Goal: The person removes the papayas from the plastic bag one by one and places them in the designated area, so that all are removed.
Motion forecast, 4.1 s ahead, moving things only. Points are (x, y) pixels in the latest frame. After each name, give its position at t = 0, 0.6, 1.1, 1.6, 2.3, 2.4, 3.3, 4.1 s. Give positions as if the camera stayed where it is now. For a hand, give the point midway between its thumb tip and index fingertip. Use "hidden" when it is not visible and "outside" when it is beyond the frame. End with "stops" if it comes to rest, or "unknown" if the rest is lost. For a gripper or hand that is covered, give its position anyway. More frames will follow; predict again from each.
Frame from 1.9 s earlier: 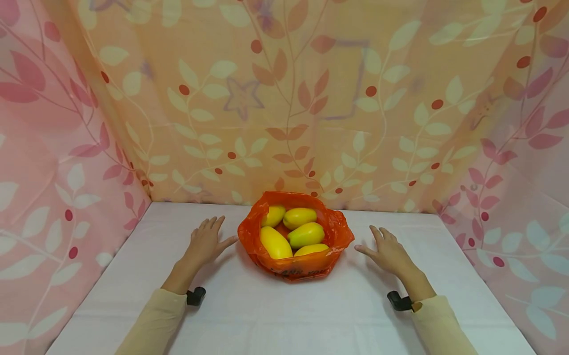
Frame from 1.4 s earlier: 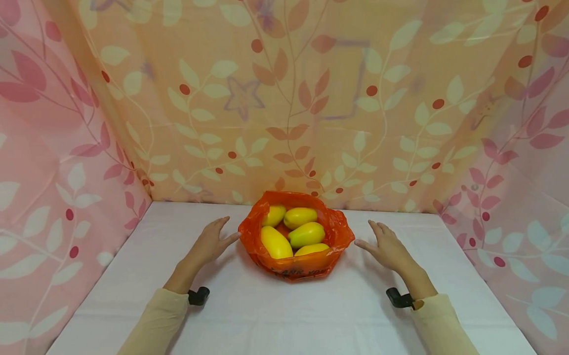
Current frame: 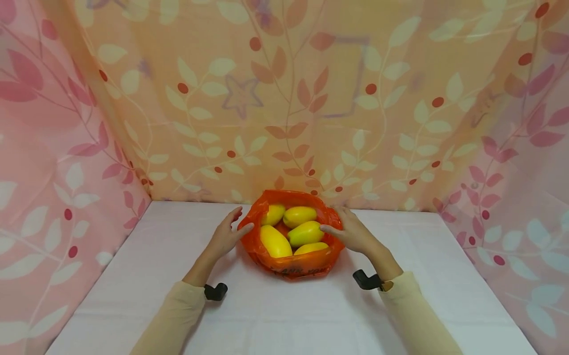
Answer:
left hand: (245, 216) (252, 211) (255, 212) stops
right hand: (324, 216) (302, 221) (290, 224) (278, 228) (267, 234) (267, 235) (265, 242) (274, 235)

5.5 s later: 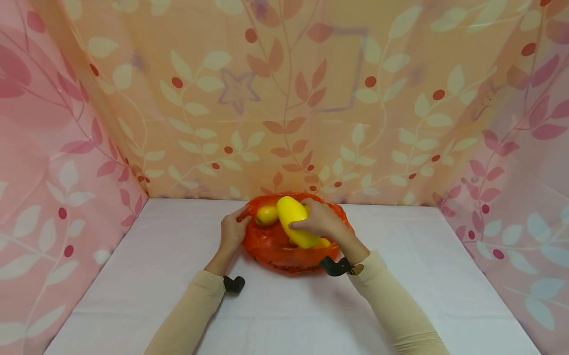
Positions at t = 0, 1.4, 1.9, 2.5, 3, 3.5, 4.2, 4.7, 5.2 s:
large yellow papaya: (298, 222) (355, 204) (362, 204) (368, 208) (369, 212) (368, 215) (365, 216) (363, 215) (359, 216)
right hand: (294, 216) (354, 197) (360, 197) (367, 202) (367, 207) (365, 209) stops

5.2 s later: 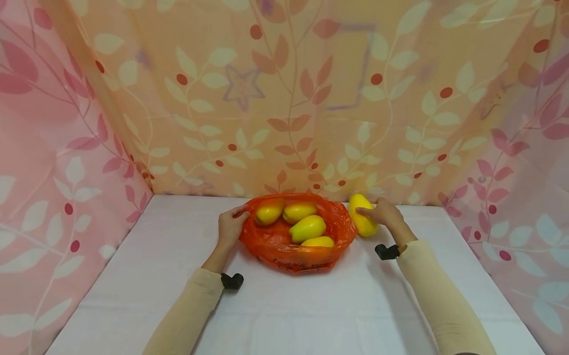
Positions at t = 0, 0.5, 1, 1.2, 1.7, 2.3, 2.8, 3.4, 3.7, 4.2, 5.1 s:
right hand: (366, 208) (366, 204) (358, 200) (353, 201) (339, 207) (323, 220) (314, 231) (312, 245) stops

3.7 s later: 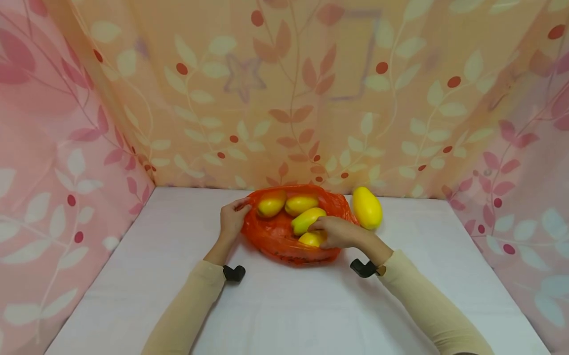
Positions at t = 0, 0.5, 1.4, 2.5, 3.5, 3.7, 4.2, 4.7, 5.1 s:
yellow papaya with a green end: (315, 240) (313, 241) (313, 241) (318, 228) (334, 210) (337, 207) (348, 200) (357, 194) (368, 189)
right hand: (313, 242) (313, 242) (313, 242) (317, 228) (331, 209) (335, 207) (346, 199) (355, 192) (366, 188)

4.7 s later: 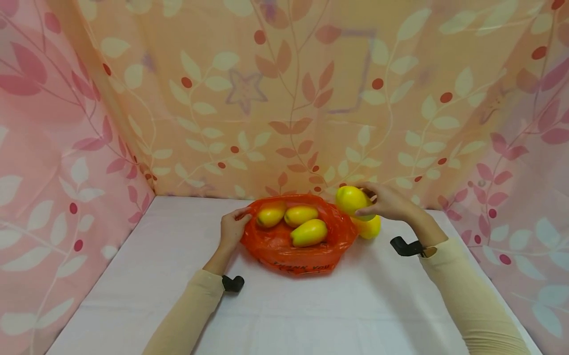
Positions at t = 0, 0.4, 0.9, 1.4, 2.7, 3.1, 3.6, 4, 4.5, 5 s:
yellow papaya with a green end: (355, 202) (366, 198) (376, 194) (386, 194) (390, 209) (390, 214) stops
right hand: (353, 201) (364, 196) (374, 191) (382, 189) (388, 203) (387, 206) (388, 211) (391, 208) (395, 209) (393, 197)

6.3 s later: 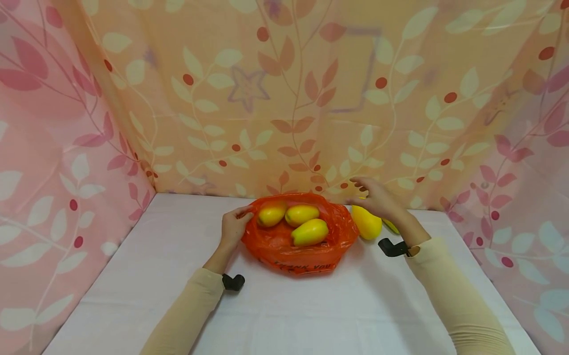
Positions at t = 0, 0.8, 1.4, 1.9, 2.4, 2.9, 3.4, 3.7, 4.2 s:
right hand: (348, 191) (324, 204) (310, 216) (304, 226) (303, 230) (304, 233) stops

